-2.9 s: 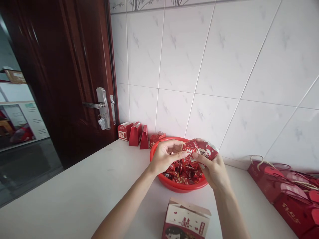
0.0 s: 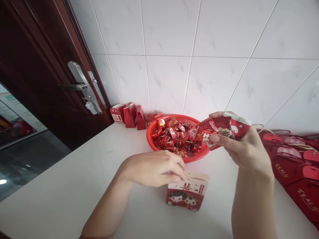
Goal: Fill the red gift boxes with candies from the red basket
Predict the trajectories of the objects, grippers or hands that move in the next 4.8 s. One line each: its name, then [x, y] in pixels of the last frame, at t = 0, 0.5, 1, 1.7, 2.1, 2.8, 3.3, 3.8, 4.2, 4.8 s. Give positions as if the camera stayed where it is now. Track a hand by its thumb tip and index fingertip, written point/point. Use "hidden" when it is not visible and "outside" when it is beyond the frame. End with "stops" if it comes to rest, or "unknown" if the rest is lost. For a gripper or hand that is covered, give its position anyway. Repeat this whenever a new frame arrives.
red and cream gift box with cartoon couple: [187, 192] [184, 174] [192, 176] [189, 176] [189, 176] [186, 179] [185, 180] [185, 181] [185, 182] [185, 186]
bunch of red candy packets: [223, 129] [224, 141] [210, 149] [201, 161] [201, 154] [197, 162] [188, 156] [187, 161] [186, 156] [181, 165]
left hand: [186, 183]/[189, 194] [185, 155]/[189, 161] [181, 170]/[193, 161] [181, 180]/[188, 166] [179, 179]/[188, 166] [176, 176]/[186, 162] [175, 174]/[178, 162] stops
right hand: [209, 137]/[214, 116] [210, 155]/[210, 133] [201, 158]/[194, 144] [196, 172]/[185, 159] [193, 158]/[190, 153] [194, 171]/[189, 166] [184, 160]/[185, 162] [189, 162]/[186, 165] [187, 156]/[189, 162] [188, 162]/[185, 169]

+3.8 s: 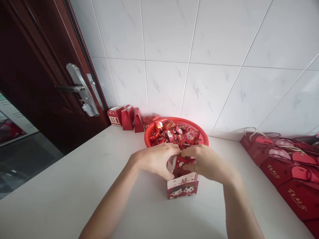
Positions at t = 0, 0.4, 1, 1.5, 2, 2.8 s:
red and cream gift box with cartoon couple: [182, 183] [183, 184] [182, 188] [181, 184] [188, 208] [193, 228]
bunch of red candy packets: [184, 163] [183, 158] [178, 167] hidden hidden hidden
left hand: [172, 178]/[177, 166] [171, 176]/[176, 164] [171, 178]/[177, 165] [175, 169]/[185, 166] [181, 177]/[184, 168] [188, 193]/[176, 197]
right hand: [187, 164]/[184, 167] [184, 159]/[186, 165] [185, 165]/[183, 171] [193, 179]/[195, 155] [200, 184]/[193, 173] [209, 205]/[201, 194]

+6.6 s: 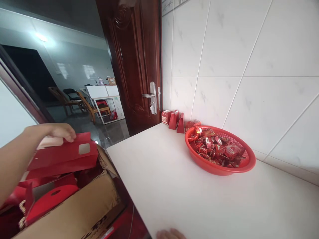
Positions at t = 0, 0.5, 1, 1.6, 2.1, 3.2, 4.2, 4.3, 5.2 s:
red and cream gift box with cartoon couple: [52, 141] [108, 138] [157, 135] [191, 187] [200, 177] [200, 174] [196, 175] [196, 174] [195, 172]

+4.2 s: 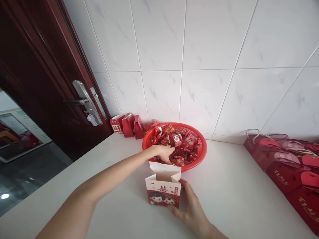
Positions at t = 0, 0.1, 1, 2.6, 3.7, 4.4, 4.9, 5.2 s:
left hand: [169, 167]/[174, 152] [169, 168]/[173, 154] [164, 165]/[171, 162] unknown

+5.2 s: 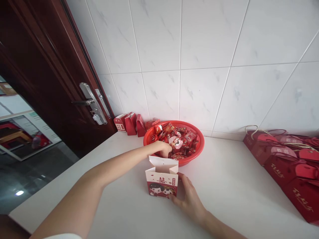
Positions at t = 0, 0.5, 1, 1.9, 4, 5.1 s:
red candy packet with round white label: [175, 143] [175, 143] [175, 143] [175, 143] [175, 143] [176, 133]
left hand: [164, 162]/[166, 156] [165, 162]/[165, 158] [168, 161]/[171, 157] [180, 134]/[180, 134] unknown

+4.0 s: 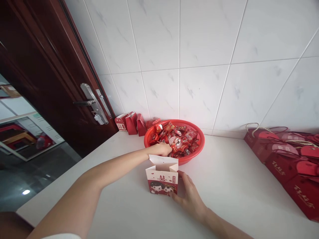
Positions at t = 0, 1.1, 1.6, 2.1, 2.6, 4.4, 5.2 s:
red candy packet with round white label: [175, 142] [176, 132] [176, 130] [177, 130] [177, 133] [179, 138] [179, 138]
right hand: [172, 193]/[173, 175] [172, 193]/[173, 175] [172, 194]/[173, 175] [173, 194]/[173, 175] [180, 182]/[181, 170] [185, 133]/[185, 131] [186, 133]/[185, 132]

